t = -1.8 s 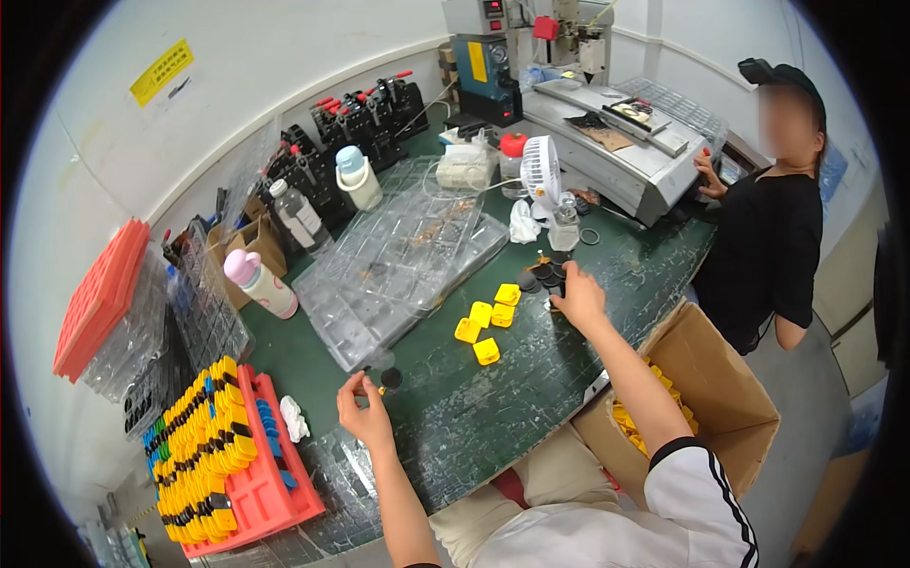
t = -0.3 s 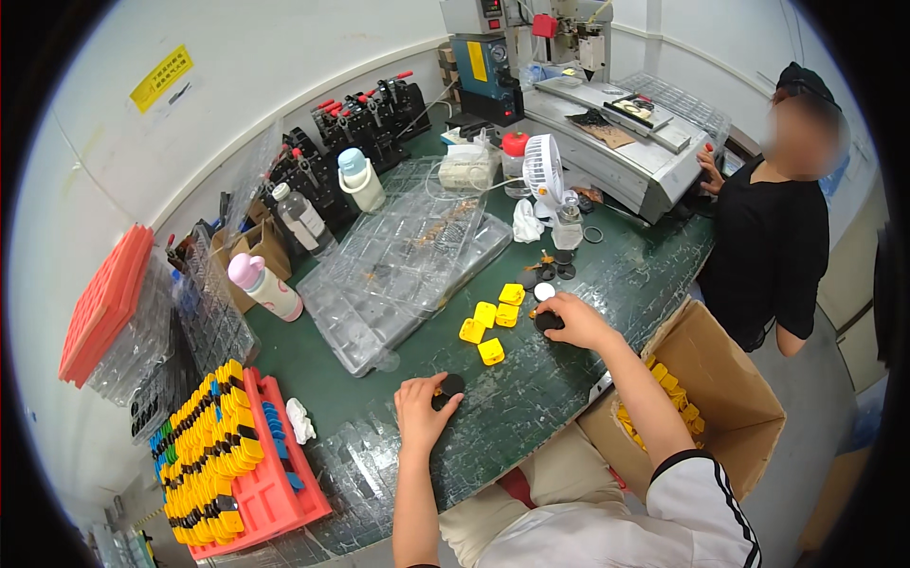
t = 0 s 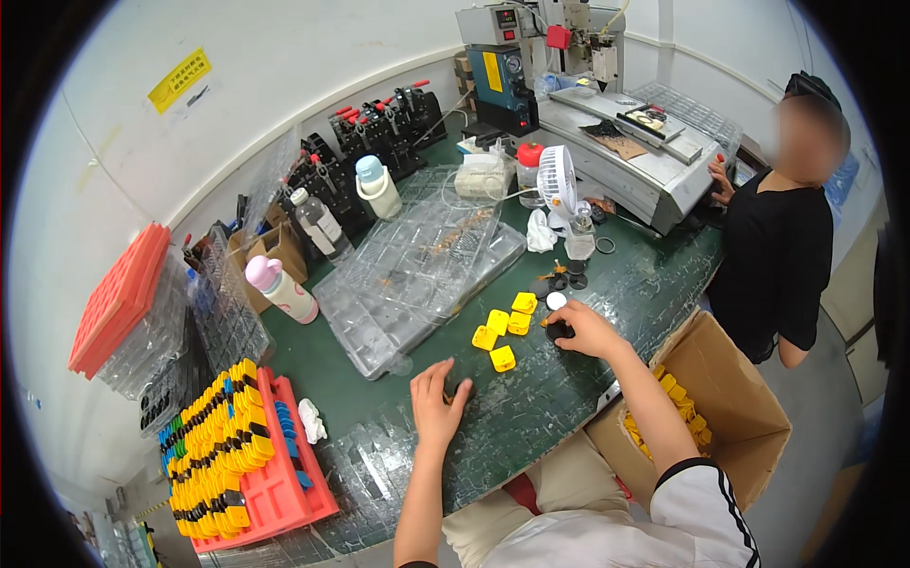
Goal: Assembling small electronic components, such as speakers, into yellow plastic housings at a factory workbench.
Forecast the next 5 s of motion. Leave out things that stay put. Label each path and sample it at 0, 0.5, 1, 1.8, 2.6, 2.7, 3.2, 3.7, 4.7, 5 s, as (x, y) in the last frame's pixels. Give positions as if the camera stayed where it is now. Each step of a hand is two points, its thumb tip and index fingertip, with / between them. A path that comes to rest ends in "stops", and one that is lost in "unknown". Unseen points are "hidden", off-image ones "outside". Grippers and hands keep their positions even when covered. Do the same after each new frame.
black round disc with orange flex cable: hidden hidden (424, 265) hidden hidden hidden (507, 327) (512, 336) (523, 353) (523, 365)
black round disc with orange flex cable: hidden hidden (400, 279) hidden hidden hidden (505, 329) (512, 338) (525, 354) (524, 366)
glossy black disc with orange flex cable: (564, 331) hidden hidden (578, 346) stops
clear plastic compartment tray lid: (427, 247) (426, 234) (394, 216) (395, 214) (403, 215) (400, 235) (408, 246) (413, 255) stops
left hand: (466, 382)/(450, 361) (406, 296)/(404, 280) (316, 288)/(334, 258) (314, 288)/(331, 258) (337, 286)/(342, 274) (342, 288)/(347, 277) (362, 292)/(361, 290) (386, 354)/(384, 342) (489, 368)/(498, 366) (489, 373)/(497, 373)
right hand: (561, 342)/(554, 322) (542, 333)/(537, 310) (432, 266)/(428, 257) (388, 282)/(389, 281) (390, 281)/(390, 274) (395, 283)/(394, 275) (500, 335)/(495, 325) (489, 369)/(486, 365) (507, 363)/(503, 358) (507, 376)/(505, 371)

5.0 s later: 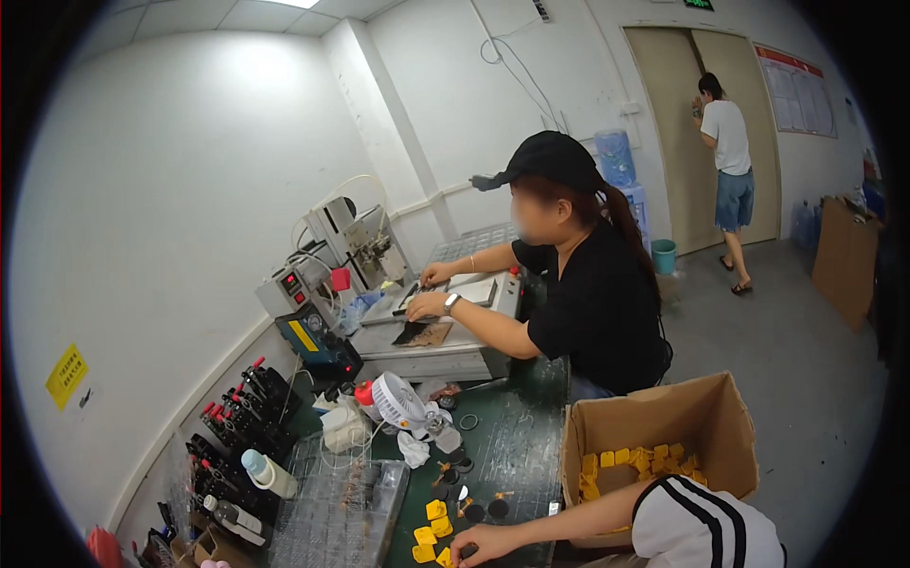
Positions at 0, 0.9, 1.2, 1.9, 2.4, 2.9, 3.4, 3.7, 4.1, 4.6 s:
black round disc with orange flex cable: (468, 551) (463, 561) (477, 542) (454, 553) (441, 543) stops
black round disc with orange flex cable: (468, 551) (462, 561) (477, 542) (453, 556) (441, 546) stops
left hand: outside outside outside (463, 563)/(470, 565) (445, 557)/(449, 553) (450, 555)/(453, 548) (452, 552)/(458, 549) (447, 555)/(446, 550) (447, 553)/(448, 545) (445, 547)/(445, 540)
right hand: (462, 566)/(458, 564) outside (470, 554)/(468, 553) (442, 562)/(441, 556) (446, 516)/(435, 509) (452, 536)/(444, 531) (449, 548)/(438, 538) (461, 554)/(432, 543) (456, 558)/(428, 547) (451, 556)/(433, 550)

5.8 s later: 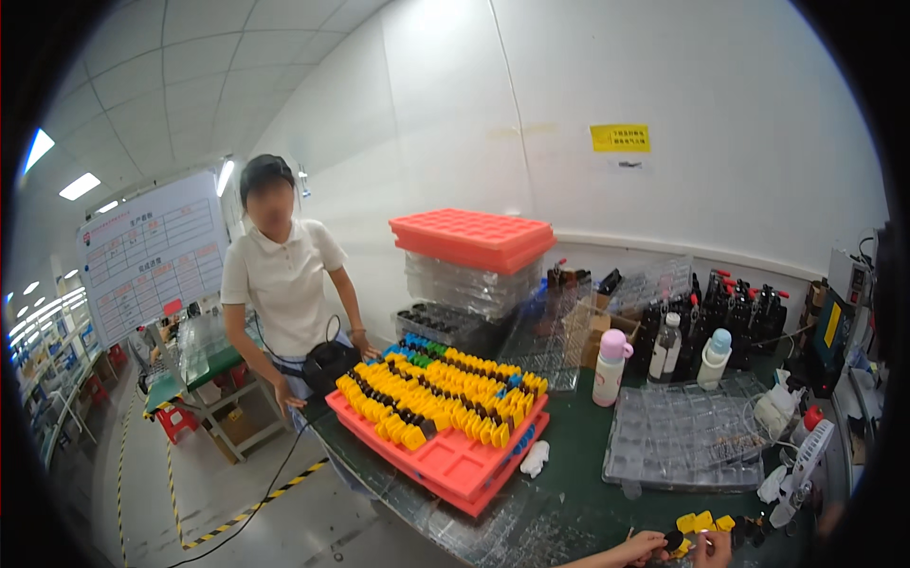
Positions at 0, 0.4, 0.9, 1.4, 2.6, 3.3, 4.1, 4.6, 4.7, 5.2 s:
black round disc with orange flex cable: (673, 540) (634, 509) (636, 518) stops
black round disc with orange flex cable: (673, 540) (632, 506) (634, 518) (632, 521) (604, 510) (598, 500) (598, 509) stops
left hand: (663, 537)/(665, 542) (642, 506)/(633, 515) (640, 521)/(630, 520) (637, 538)/(629, 524) (608, 518)/(609, 504) (605, 509)/(614, 496) outside/(582, 563) outside/(581, 566) outside/(580, 567) outside
right hand: (698, 536)/(703, 531) (684, 551)/(687, 546) (676, 556)/(680, 550) (675, 555)/(675, 552) (657, 559)/(661, 550) (650, 561)/(651, 554) outside/(673, 555) outside/(666, 560) outside/(665, 560) (672, 555)/(676, 551)

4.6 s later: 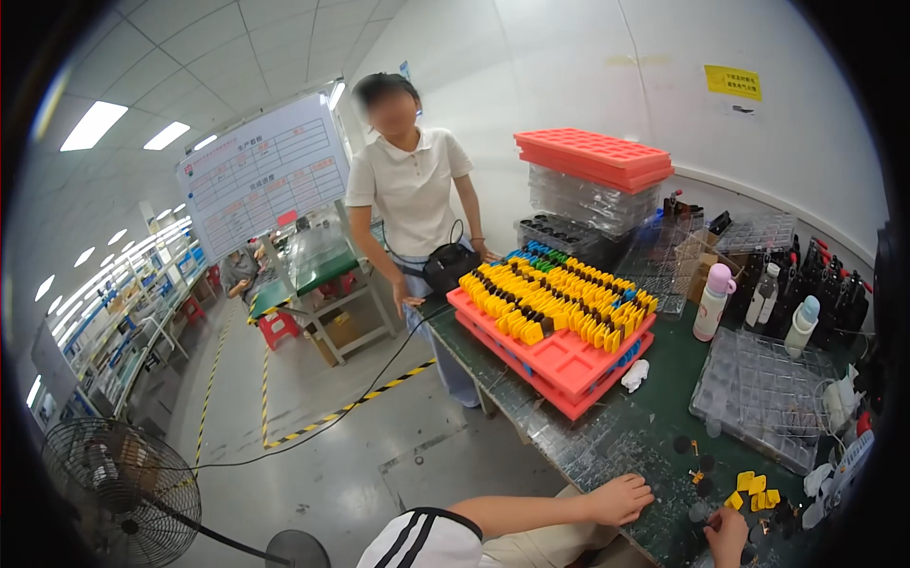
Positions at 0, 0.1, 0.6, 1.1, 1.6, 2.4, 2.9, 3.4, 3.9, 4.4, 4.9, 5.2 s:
black round disc with orange flex cable: (704, 487) (704, 487) (704, 487) (704, 487) (704, 487) (704, 487) (704, 487) (704, 487) (706, 489) (701, 494) (694, 501) (687, 507)
dark metal bezel ring: hidden hidden hidden hidden hidden hidden outside (727, 523) (684, 477) (666, 483) (649, 489) (658, 462)
left hand: (638, 508)/(649, 497) (637, 510)/(649, 498) (620, 538)/(647, 507) (622, 539)/(650, 509) (623, 538)/(649, 506) (676, 507)/(701, 487) (651, 531)/(667, 525) (683, 517)/(692, 524) (656, 475)/(668, 486) (665, 487)/(671, 487) (649, 499)/(659, 473) (643, 498)/(667, 454)
right hand: (710, 528)/(716, 518) (710, 526)/(716, 517) (725, 510)/(730, 506) (722, 520)/(731, 517) (710, 518)/(716, 514) (713, 536)/(722, 530) unknown

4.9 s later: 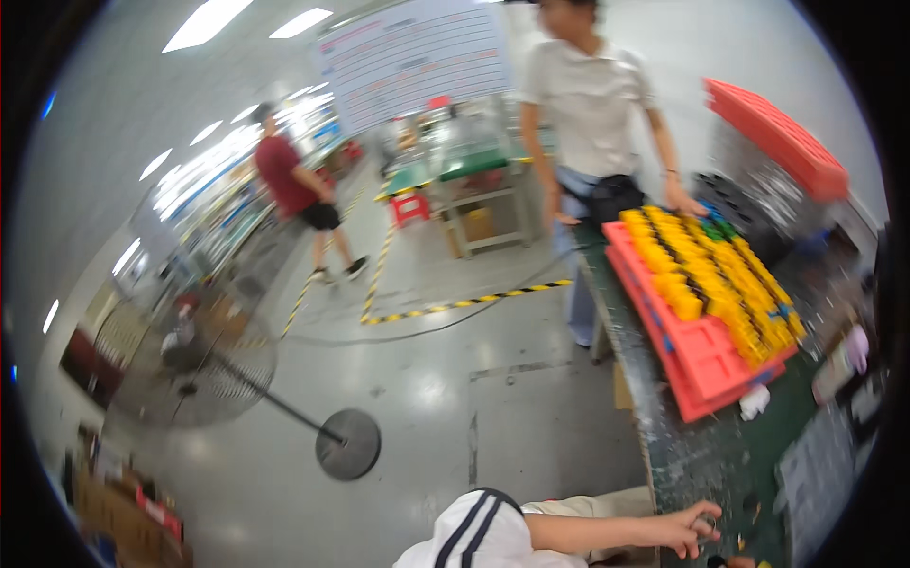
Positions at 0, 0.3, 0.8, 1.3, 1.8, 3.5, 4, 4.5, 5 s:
black round disc with orange flex cable: (731, 561) outside outside outside outside outside outside (714, 563) outside
dark metal bezel ring: (705, 525) (719, 519) (719, 564) outside outside outside outside (713, 563) outside
left hand: (698, 534)/(718, 508) (700, 540)/(741, 502) outside/(741, 549) outside/(740, 549) outside/(739, 554) outside/(731, 555) outside/(730, 550) (712, 560)/(729, 547) (707, 565)/(721, 557)
right hand: (724, 557)/(737, 546) outside outside outside outside outside outside outside outside

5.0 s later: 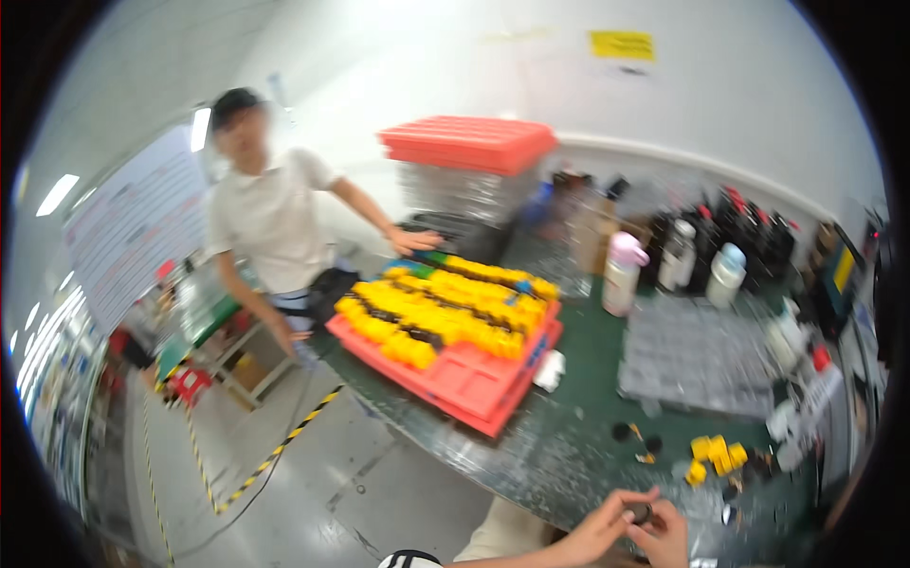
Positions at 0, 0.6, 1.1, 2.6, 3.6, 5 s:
black round disc with orange flex cable: (638, 513) (619, 505) (609, 520) (616, 509) (610, 521) (609, 502)
dark metal bezel ring: (638, 513) (619, 505) (609, 520) (616, 507) (611, 518) (609, 502)
yellow square plastic housing: (695, 473) (695, 473) (695, 473) (695, 473) (695, 473) (668, 476)
left hand: (634, 513)/(644, 495) (605, 495)/(619, 494) (607, 510)/(622, 503) (603, 486)/(630, 488) (606, 514)/(613, 503) (615, 495)/(616, 489)
right hand: (628, 529)/(638, 514) (625, 514)/(632, 502) (615, 532)/(621, 522) (631, 509)/(632, 503) (622, 522)/(630, 511) (686, 477)/(680, 465)

